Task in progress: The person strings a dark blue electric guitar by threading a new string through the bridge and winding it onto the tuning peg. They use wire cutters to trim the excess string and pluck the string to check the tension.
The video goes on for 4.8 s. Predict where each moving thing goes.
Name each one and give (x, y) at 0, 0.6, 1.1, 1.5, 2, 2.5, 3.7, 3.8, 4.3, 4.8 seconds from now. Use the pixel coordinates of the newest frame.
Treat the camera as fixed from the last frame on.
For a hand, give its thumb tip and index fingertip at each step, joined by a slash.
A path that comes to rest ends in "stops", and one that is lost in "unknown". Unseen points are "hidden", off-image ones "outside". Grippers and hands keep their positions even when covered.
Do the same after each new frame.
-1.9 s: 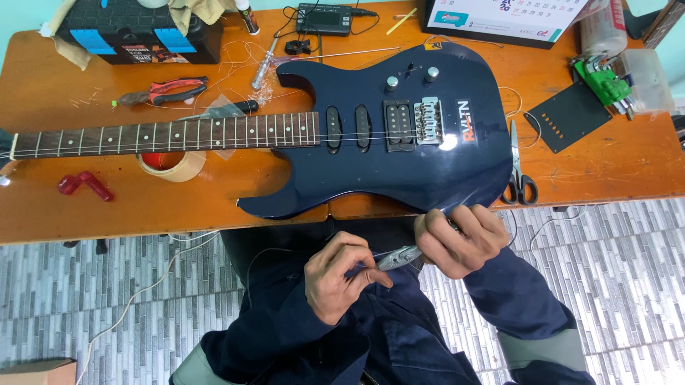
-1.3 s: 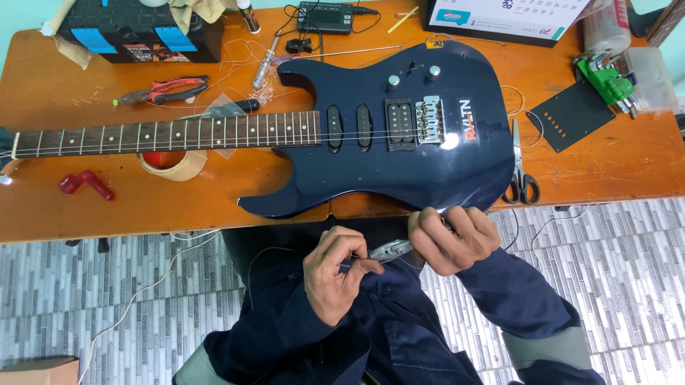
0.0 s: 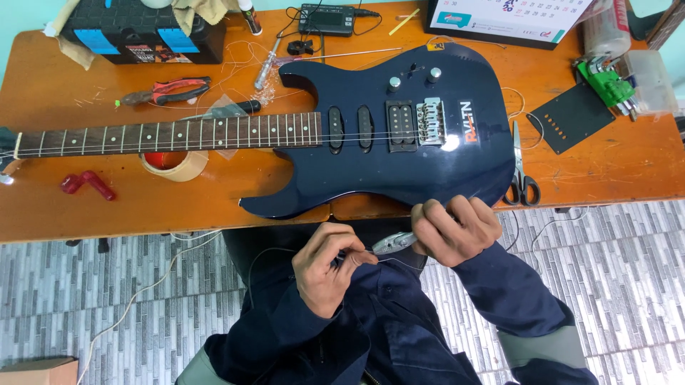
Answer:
silver slip-joint pliers: (406, 241) (408, 236) (401, 231) (411, 222) (407, 223) stops
thin loose guitar string: (369, 251) (372, 244) (366, 238) (369, 234) stops
left hand: (379, 252)/(360, 245) (367, 243)/(368, 238) (359, 231)/(361, 237) (364, 237)/(365, 228) (364, 239)/(365, 234) (366, 239)/(366, 234) (360, 229)/(370, 240) (354, 226)/(369, 240) (360, 227)/(368, 234) (360, 231)/(366, 235)
right hand: (444, 214)/(423, 216) (441, 212)/(428, 215) (432, 216)/(422, 216) (425, 213)/(413, 193) (429, 209)/(411, 193) (431, 213)/(420, 210) (421, 236)/(433, 231) (419, 237)/(431, 233) (423, 238)/(427, 234) (426, 232)/(427, 229)

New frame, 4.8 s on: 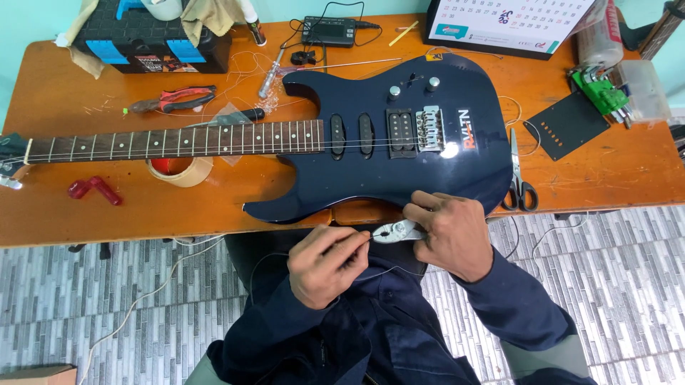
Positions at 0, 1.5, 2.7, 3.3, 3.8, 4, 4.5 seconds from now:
silver slip-joint pliers: (407, 230) (407, 229) (482, 191) (536, 83) (527, 79) (525, 79) (531, 83)
thin loose guitar string: (371, 236) (372, 233) (370, 224) (351, 235) (343, 222) (347, 225) (400, 275)
left hand: (361, 232)/(367, 236) (363, 225)/(369, 237) (352, 228)/(353, 221) (351, 240)/(347, 234) (329, 228)/(343, 217) (336, 232)/(345, 221) (395, 285)/(404, 275)
right hand: (426, 235)/(427, 232) (409, 225)/(423, 223) (487, 224)/(478, 210) (529, 90)/(542, 73) (523, 83)/(536, 69) (521, 89)/(535, 66) (395, 272)/(393, 280)

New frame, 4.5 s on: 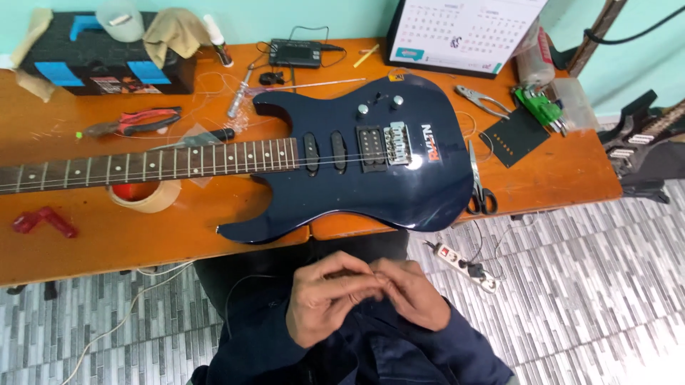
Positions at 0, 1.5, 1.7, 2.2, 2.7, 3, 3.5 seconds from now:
thin loose guitar string: (380, 280) (401, 279) hidden hidden hidden hidden hidden
left hand: (376, 290)/(385, 279) (375, 298)/(379, 285) (295, 266)/(296, 250) (166, 211)/(198, 188) (205, 211)/(224, 200) (213, 212)/(230, 211) (213, 220)/(232, 221)
right hand: (375, 278)/(373, 287) (396, 259)/(392, 242) (516, 224)/(472, 236) (509, 140)/(481, 131) (502, 128)/(481, 129) (498, 131)/(482, 132) (506, 135)/(493, 144)

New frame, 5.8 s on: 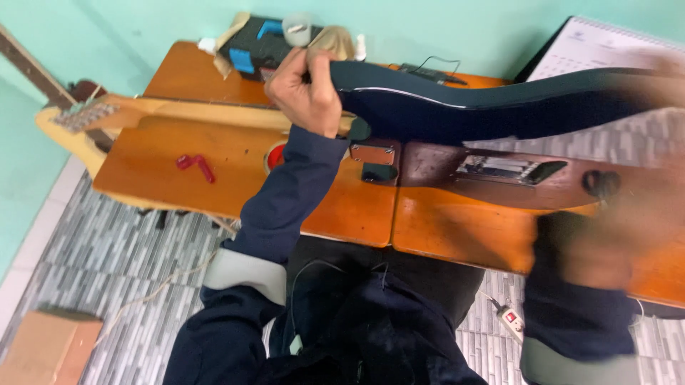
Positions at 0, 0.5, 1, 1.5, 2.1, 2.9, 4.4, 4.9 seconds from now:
dark blue electric guitar: (449, 134) (442, 145) (429, 142) (438, 151) (451, 140) (482, 136) (479, 135) (477, 122)
thin loose guitar string: hidden (341, 189) (338, 178) (349, 183) (357, 177) (373, 187) hidden hidden
roll of tan tape: (277, 158) (277, 158) (238, 141) (184, 134) stops
red string winder: (197, 165) (197, 165) (197, 165) (197, 165) (263, 149) stops
small clear plastic packet: hidden hidden (271, 138) (219, 114) stops
left hand: (314, 55)/(326, 83) (312, 109)/(276, 81) (266, 144)/(212, 137) (150, 155)/(102, 168) (253, 147)/(207, 149) (397, 54)/(399, 21) (391, 8)/(375, 56) (388, 0)/(381, 40)
right hand: (576, 116)/(554, 77) (393, 32)/(388, 66) (395, 19)/(383, 55) (409, 34)/(409, 65) (423, 25)/(412, 62) (403, 39)/(404, 62) outside/(677, 194) (664, 186)/(648, 186)

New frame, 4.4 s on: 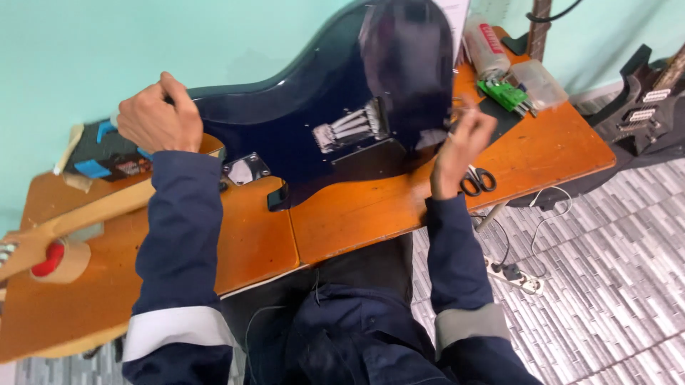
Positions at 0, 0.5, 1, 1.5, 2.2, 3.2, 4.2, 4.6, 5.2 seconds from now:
dark blue electric guitar: (300, 139) (305, 127) (306, 126) (310, 147) (334, 238) (346, 259) (345, 256) stops
thin loose guitar string: hidden hidden hidden (426, 195) hidden (409, 210) stops
left hand: (163, 75)/(173, 119) (172, 66)/(182, 100) (169, 69)/(191, 99) (160, 98)/(185, 134) (257, 341)/(224, 317) (267, 378)/(244, 349) (273, 370)/(243, 347) stops
right hand: (473, 112)/(466, 112) (461, 108)/(454, 114) (456, 108)/(448, 115) (471, 120)/(458, 119) (496, 170)/(486, 176) (416, 214)/(412, 213) (414, 218)/(409, 216) (413, 217)/(407, 215) (418, 206)/(412, 205)

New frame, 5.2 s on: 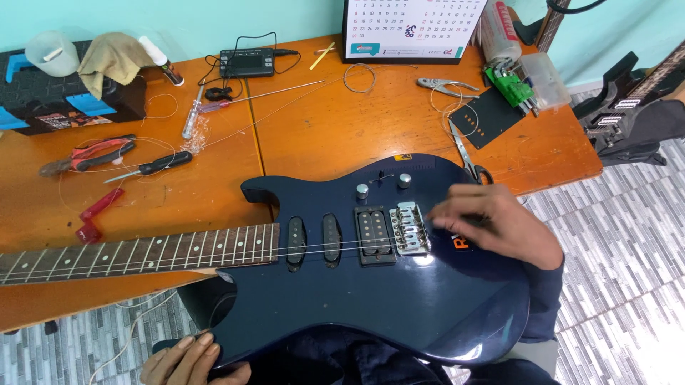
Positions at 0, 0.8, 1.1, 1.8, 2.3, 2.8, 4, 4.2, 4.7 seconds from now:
coiled guitar string: (360, 79) (363, 92) (366, 123) (368, 125) (376, 116) (392, 110) (359, 215) stops
right hand: (441, 220)/(431, 216) (369, 102)/(371, 101) (370, 125)/(374, 124) (390, 103)/(390, 104) (374, 131)/(387, 119) (382, 125)/(389, 122) (352, 196)/(348, 212) stops

